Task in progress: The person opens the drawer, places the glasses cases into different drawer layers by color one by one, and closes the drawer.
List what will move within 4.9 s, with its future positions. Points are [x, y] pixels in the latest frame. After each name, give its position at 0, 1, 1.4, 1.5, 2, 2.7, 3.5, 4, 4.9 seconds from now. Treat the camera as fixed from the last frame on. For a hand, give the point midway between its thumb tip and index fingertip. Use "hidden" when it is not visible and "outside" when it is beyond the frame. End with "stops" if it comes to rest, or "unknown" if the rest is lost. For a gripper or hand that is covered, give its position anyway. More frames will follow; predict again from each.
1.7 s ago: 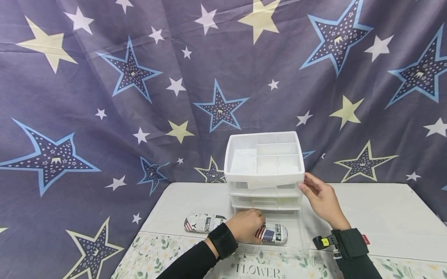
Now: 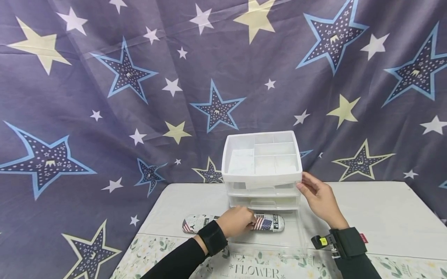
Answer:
newsprint and flag patterned glasses case: [203, 222] [203, 222] [203, 222] [203, 222] [205, 224] [204, 224] [205, 222] [211, 216] [241, 214]
left hand: [244, 225] [242, 221] [229, 215] [223, 213] [207, 223] [199, 226] [199, 222] [204, 216] [234, 214]

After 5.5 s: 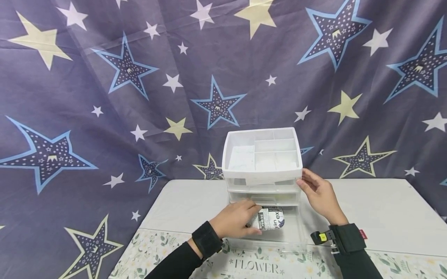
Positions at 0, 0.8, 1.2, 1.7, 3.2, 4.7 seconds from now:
newsprint and flag patterned glasses case: [261, 219] [261, 226] [261, 228] stops
left hand: [253, 218] [254, 224] [254, 226] [255, 228] [266, 239] [263, 243]

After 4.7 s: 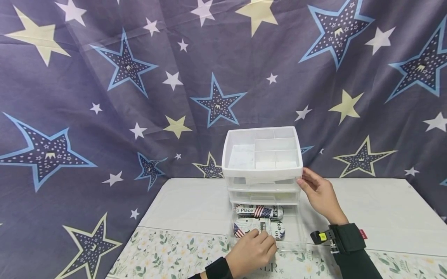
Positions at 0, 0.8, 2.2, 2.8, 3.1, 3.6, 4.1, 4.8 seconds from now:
newsprint and flag patterned glasses case: [259, 229] [258, 225] [258, 215] [258, 211] [258, 208] [258, 206] hidden hidden
clear plastic drawer: [267, 227] [266, 225] [265, 219] [265, 215] [265, 212] [265, 209] stops
left hand: [263, 242] [261, 238] [260, 225] [260, 218] [260, 214] [261, 210] stops

